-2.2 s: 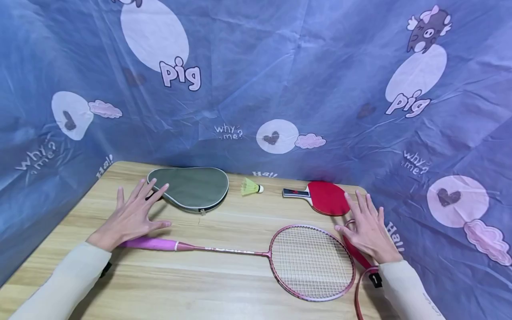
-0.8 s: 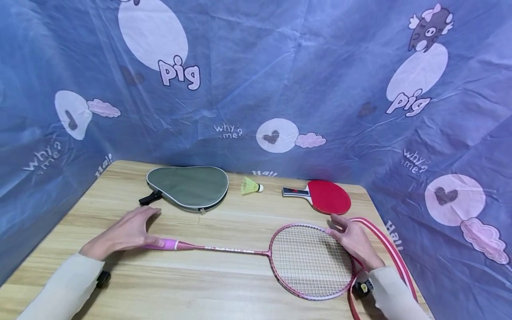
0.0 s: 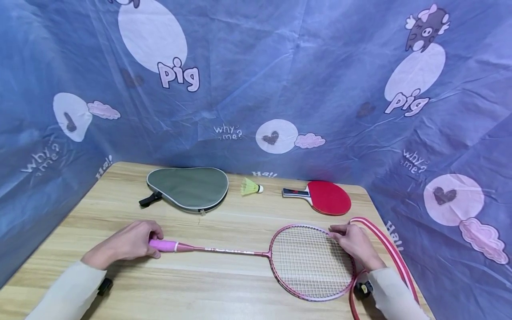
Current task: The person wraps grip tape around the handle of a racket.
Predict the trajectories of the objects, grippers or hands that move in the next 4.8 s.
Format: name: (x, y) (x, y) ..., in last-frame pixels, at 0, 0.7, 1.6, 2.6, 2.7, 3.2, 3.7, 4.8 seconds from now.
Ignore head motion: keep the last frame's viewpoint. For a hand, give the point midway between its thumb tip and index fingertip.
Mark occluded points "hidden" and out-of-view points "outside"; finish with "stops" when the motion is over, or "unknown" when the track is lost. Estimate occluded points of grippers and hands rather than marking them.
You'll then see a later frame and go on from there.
pink badminton racket: (268, 254) (268, 251) (277, 245) (277, 244) (279, 245) (281, 239) (282, 204) (232, 143)
left hand: (163, 252) (162, 249) (177, 256) (192, 266) (191, 271) (191, 272) (202, 265) (241, 264)
right hand: (336, 234) (340, 232) (353, 216) (348, 206) (348, 205) (355, 193) (375, 188) (293, 221)

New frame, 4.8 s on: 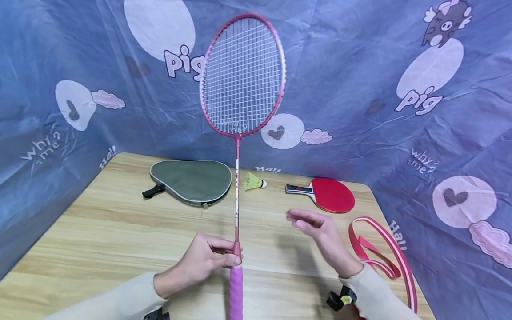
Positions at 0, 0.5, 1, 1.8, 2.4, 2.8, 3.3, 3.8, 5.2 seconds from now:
pink badminton racket: (238, 138) (197, 147) (166, 162) (166, 186) (174, 177) (175, 164) (174, 159) (176, 157) (181, 164)
red grip tape strip: (384, 260) (384, 260) (384, 260) (384, 260) (384, 260) (384, 260) (384, 260) (384, 260) (374, 265)
left hand: (245, 260) (256, 252) (258, 235) (263, 229) (259, 221) (256, 216) (252, 212) (251, 213) (256, 218)
right hand: (298, 218) (264, 255) (269, 247) (282, 236) (279, 231) (273, 227) (270, 225) (271, 229) (375, 248)

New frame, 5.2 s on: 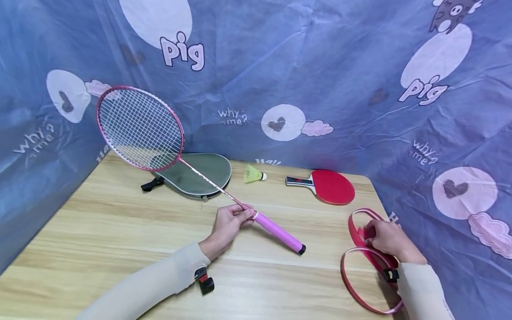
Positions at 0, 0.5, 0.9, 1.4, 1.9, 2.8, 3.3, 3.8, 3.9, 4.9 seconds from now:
pink badminton racket: (179, 158) (179, 158) (180, 158) (180, 159) (179, 157) (180, 158) (177, 158) (184, 155) (184, 153) (186, 145)
red grip tape strip: (376, 259) (377, 261) (376, 259) (374, 251) (353, 242) (373, 252) stops
right hand: (375, 240) (380, 239) (389, 219) (400, 183) (359, 160) (268, 199) (265, 210) stops

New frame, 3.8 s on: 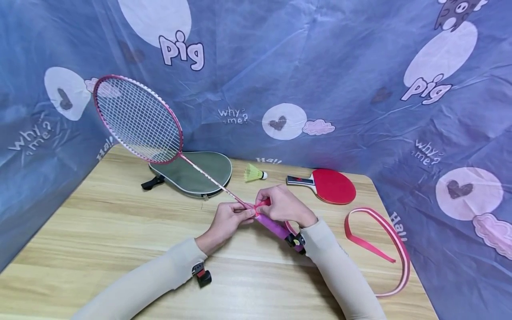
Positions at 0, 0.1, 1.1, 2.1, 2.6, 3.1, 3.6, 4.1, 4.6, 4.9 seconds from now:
pink badminton racket: (181, 154) (181, 152) (183, 143) (165, 158) (160, 161) (163, 169) (163, 173) (167, 178) (171, 170) (171, 168)
left hand: (258, 212) (258, 211) (260, 210) (256, 210) (255, 201) (256, 208) (259, 211) (261, 213) stops

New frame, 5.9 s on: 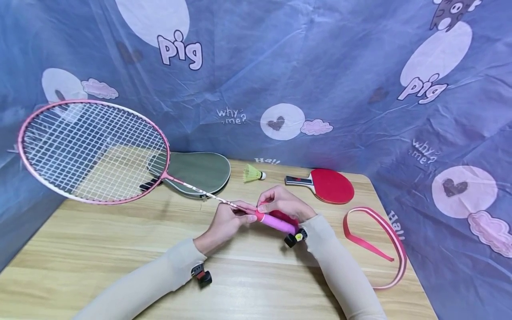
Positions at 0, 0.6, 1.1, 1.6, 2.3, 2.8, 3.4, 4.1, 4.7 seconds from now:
pink badminton racket: (165, 175) (169, 172) (164, 177) (165, 179) (165, 179) (169, 184) (180, 182) (176, 180) (173, 190)
left hand: (261, 216) (263, 213) (260, 214) (260, 215) (261, 212) (265, 215) (272, 220) stops
right hand: (263, 213) (262, 215) (267, 216) (264, 214) (266, 212) (271, 216) (282, 218) (275, 215) (274, 217)

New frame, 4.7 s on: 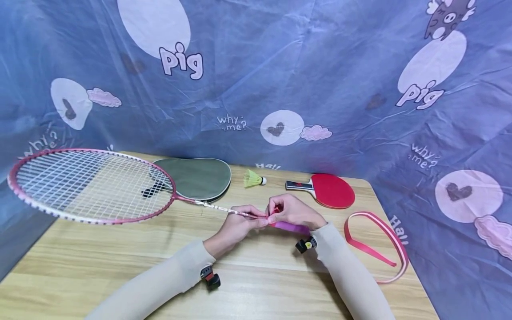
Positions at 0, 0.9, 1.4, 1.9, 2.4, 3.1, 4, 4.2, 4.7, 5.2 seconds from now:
pink badminton racket: (175, 196) (177, 188) (176, 190) (176, 195) (174, 196) (175, 192) (173, 186) (172, 192) stops

